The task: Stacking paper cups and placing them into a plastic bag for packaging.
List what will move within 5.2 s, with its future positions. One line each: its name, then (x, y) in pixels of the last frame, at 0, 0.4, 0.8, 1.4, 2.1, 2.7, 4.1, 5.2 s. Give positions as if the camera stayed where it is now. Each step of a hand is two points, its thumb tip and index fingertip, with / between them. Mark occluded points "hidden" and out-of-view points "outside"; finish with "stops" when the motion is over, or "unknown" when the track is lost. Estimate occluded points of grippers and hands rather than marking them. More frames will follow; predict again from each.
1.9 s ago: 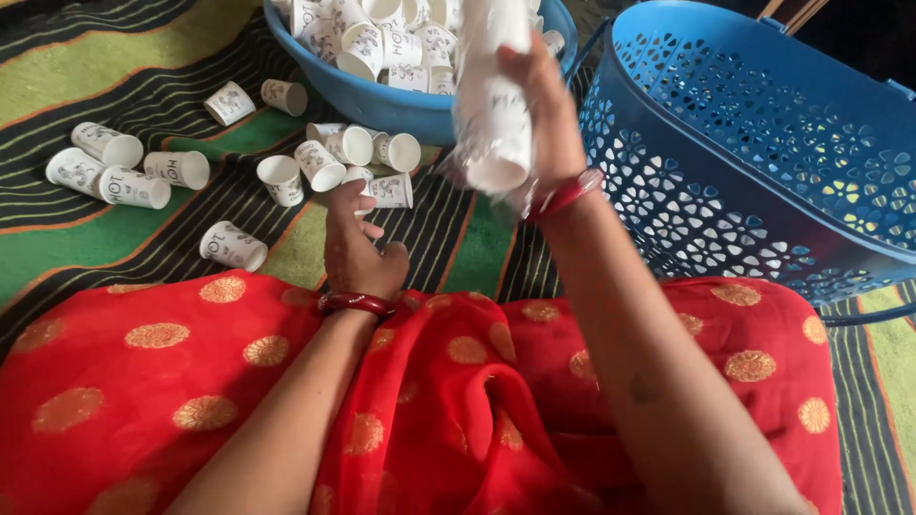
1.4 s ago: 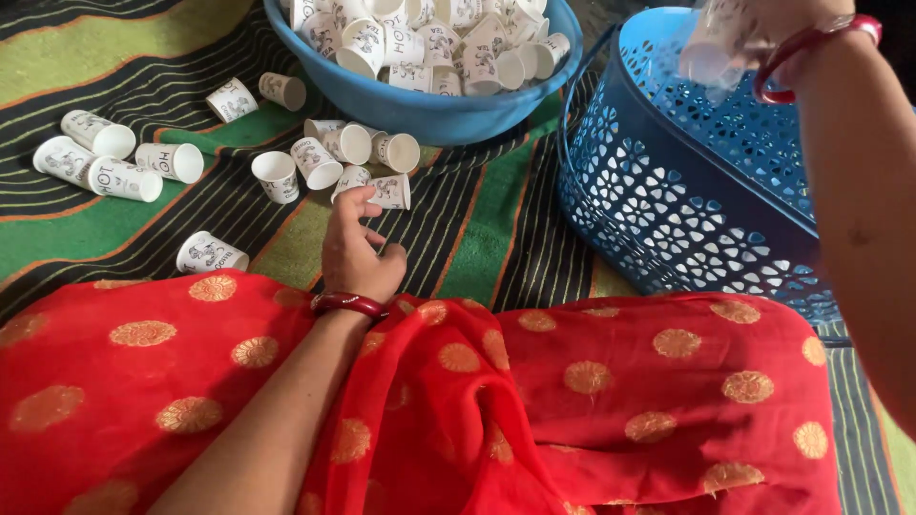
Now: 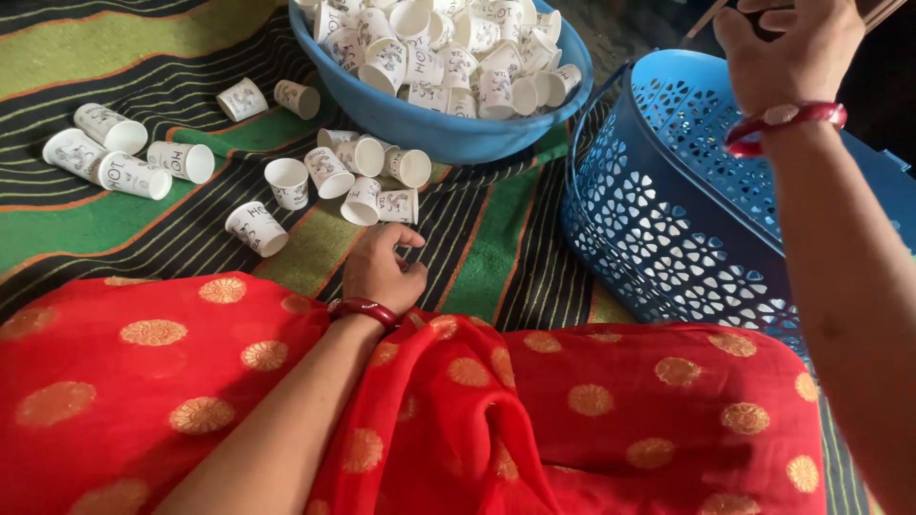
white printed paper cup: (242, 100) (242, 100) (242, 100) hidden hidden hidden (371, 204) (397, 207)
white printed paper cup: (296, 99) (296, 99) (296, 99) (296, 99) (345, 153) (405, 200) (462, 210) (443, 217)
left hand: (416, 264)/(416, 243) (415, 256)/(416, 239) (307, 158)/(303, 151) (276, 135)/(213, 101) (299, 175)/(292, 161) (380, 225)/(364, 219) (364, 199)/(350, 178) (384, 200)/(373, 181)
right hand: (736, 30)/(750, 3) (481, 219)/(495, 217) (461, 231)/(475, 227) (427, 226)/(440, 219) (453, 229)/(465, 226) (410, 280)/(415, 177) (463, 196)/(455, 194) (432, 223)/(442, 197)

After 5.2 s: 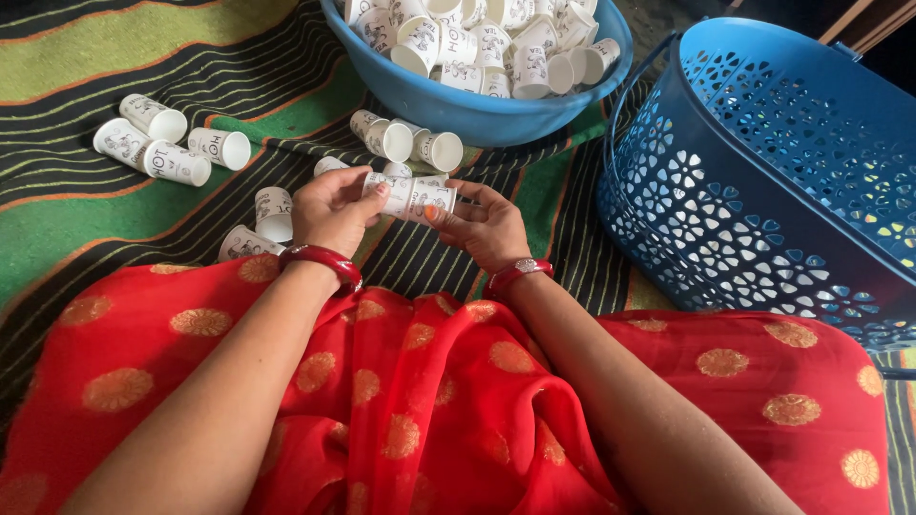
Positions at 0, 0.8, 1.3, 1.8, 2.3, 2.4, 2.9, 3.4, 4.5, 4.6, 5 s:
white printed paper cup: (389, 195) (413, 208) (416, 206) (418, 206) (413, 212) (411, 211) (417, 208) hidden hidden hidden hidden
white printed paper cup: (273, 213) (273, 213) (281, 204) (298, 200) (345, 195) (357, 194) (377, 194) (413, 202) stops
white printed paper cup: (248, 246) (248, 246) (248, 246) (248, 246) (248, 246) (248, 246) (248, 246) (248, 246) (359, 205) (363, 199) (373, 187)
left hand: (385, 190)/(374, 170) (407, 206)/(394, 192) (284, 214)/(274, 182) (314, 255)/(274, 194) (322, 172)/(329, 171) (333, 177)/(348, 175) (349, 178)/(373, 184) (386, 195)/(394, 196) (380, 219)/(356, 194) (389, 217)/(362, 189) (396, 181)/(380, 174)
right hand: (435, 212)/(447, 185) (425, 227)/(437, 196) (426, 224)/(442, 196) (427, 224)/(443, 195) (424, 226)/(437, 196) (423, 225)/(436, 195) (420, 226)/(434, 194) (427, 221)/(443, 194) (422, 231)/(441, 196) stops

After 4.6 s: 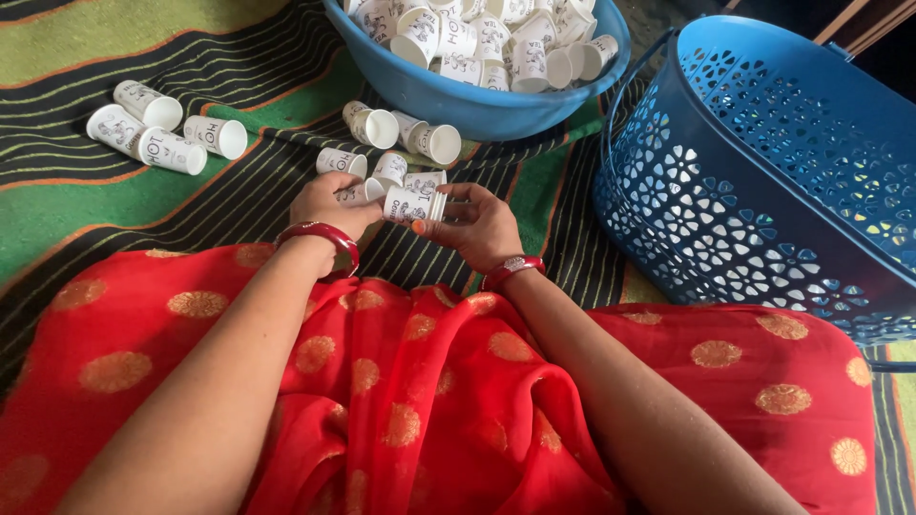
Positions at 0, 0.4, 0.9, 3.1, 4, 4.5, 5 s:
white printed paper cup: (359, 193) (370, 181) (406, 197) (414, 189) (416, 195) (416, 193) hidden
white printed paper cup: (147, 104) (147, 104) (147, 104) (161, 121) (343, 186) (378, 165) (413, 187)
white printed paper cup: (172, 152) (172, 152) (172, 152) (172, 183) hidden hidden hidden
left hand: (385, 212)/(358, 183) (394, 175)/(377, 168) (376, 147)/(396, 167) (187, 138)/(158, 126) (364, 200)/(342, 185) (380, 153)/(356, 132) (405, 170)/(397, 154)

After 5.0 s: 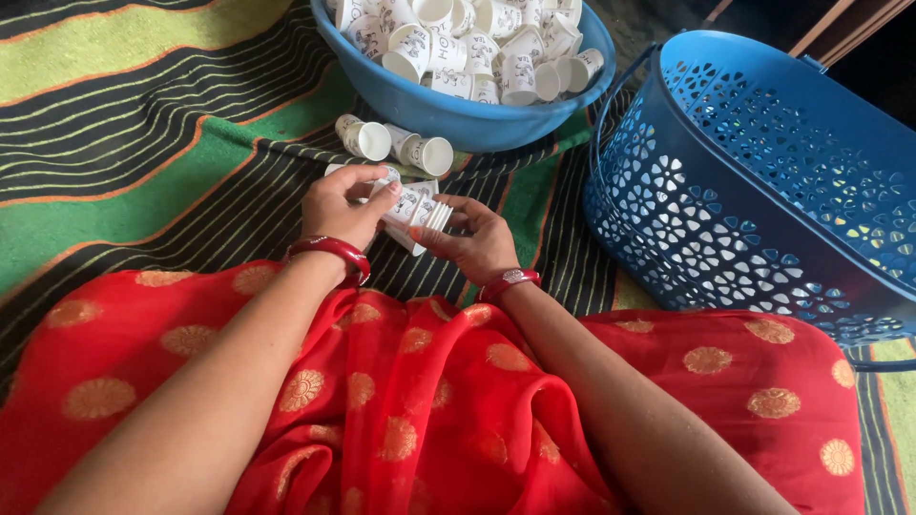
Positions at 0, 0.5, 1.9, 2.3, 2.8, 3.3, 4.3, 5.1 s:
white printed paper cup: hidden hidden (361, 186) (396, 200) (400, 201) (404, 199) hidden hidden
white printed paper cup: hidden (341, 233) (341, 233) (341, 233) (341, 233) (346, 206) (406, 205) (431, 197)
left hand: (397, 187)/(388, 171) (408, 199)/(397, 182) (363, 181)/(337, 169) (381, 192)/(382, 182) (345, 165)/(328, 175) (351, 223)/(336, 204) (397, 216)/(394, 171) (388, 255)/(406, 216)
right hand: (418, 233)/(435, 200) (421, 232)/(437, 200) (420, 229)/(435, 196) (419, 229)/(435, 198) (416, 231)/(429, 198) (417, 230)/(432, 197) (432, 223)/(445, 192) (439, 203)/(464, 196)

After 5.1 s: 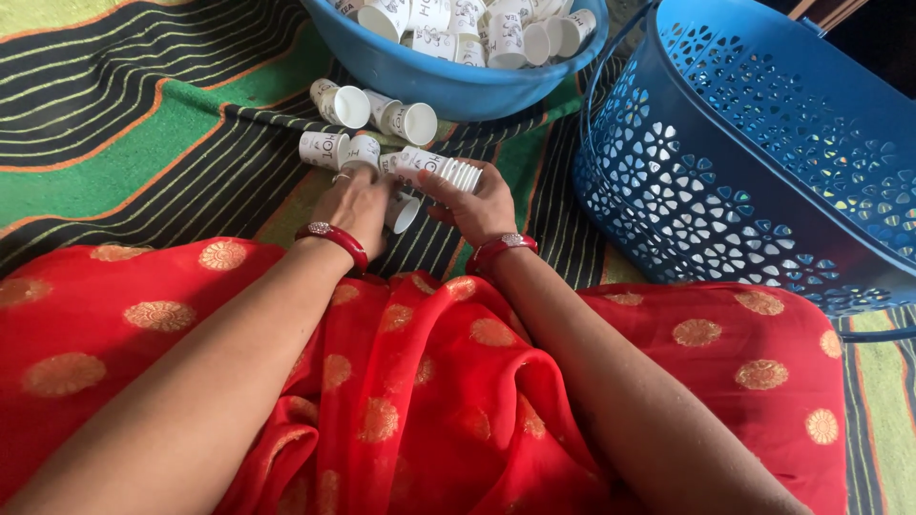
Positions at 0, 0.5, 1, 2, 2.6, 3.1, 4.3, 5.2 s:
white printed paper cup: (399, 212) (374, 171) (380, 157) (404, 165) (404, 166) (411, 164) hidden hidden
white printed paper cup: (323, 150) (323, 150) (323, 150) (323, 150) (334, 163) (331, 156) (385, 157) (417, 154)
white printed paper cup: (362, 153) (362, 153) (362, 153) (362, 153) (362, 153) (362, 153) (362, 153) (356, 194)
left hand: (373, 229)/(391, 188) (393, 186)/(370, 153) (385, 159)/(353, 134) (361, 139)/(331, 114) (347, 188)/(324, 146) (353, 176)/(325, 143) (385, 154)/(369, 129) (361, 229)/(356, 194)

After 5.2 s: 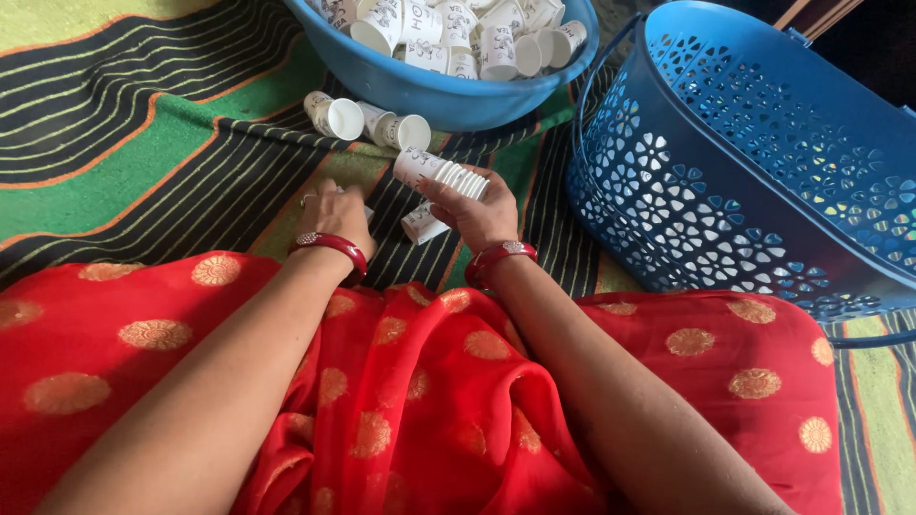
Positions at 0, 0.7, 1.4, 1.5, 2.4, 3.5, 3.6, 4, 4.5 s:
white printed paper cup: (358, 209) (332, 159) (383, 159) (393, 159) (417, 156) (444, 144) (442, 146) (416, 163) (412, 169)
white printed paper cup: (425, 223) (425, 223) (425, 223) (425, 223) (425, 223) (386, 167) (361, 153) (353, 150) (379, 152)
left hand: (361, 240)/(356, 205) (333, 139)/(304, 135) (384, 147)/(373, 132) (390, 150)/(390, 144) (400, 241)/(404, 221) (409, 180)/(372, 160) (375, 148)/(347, 134) (357, 135)/(330, 139) (371, 139)/(368, 140)
right hand: (429, 183)/(457, 170) (415, 190)/(443, 174) (414, 187)/(446, 169) (417, 186)/(446, 169) (429, 176)/(457, 164) (448, 165)/(481, 161) (446, 166)/(478, 161) (424, 180)/(456, 172) (416, 192)/(446, 174)

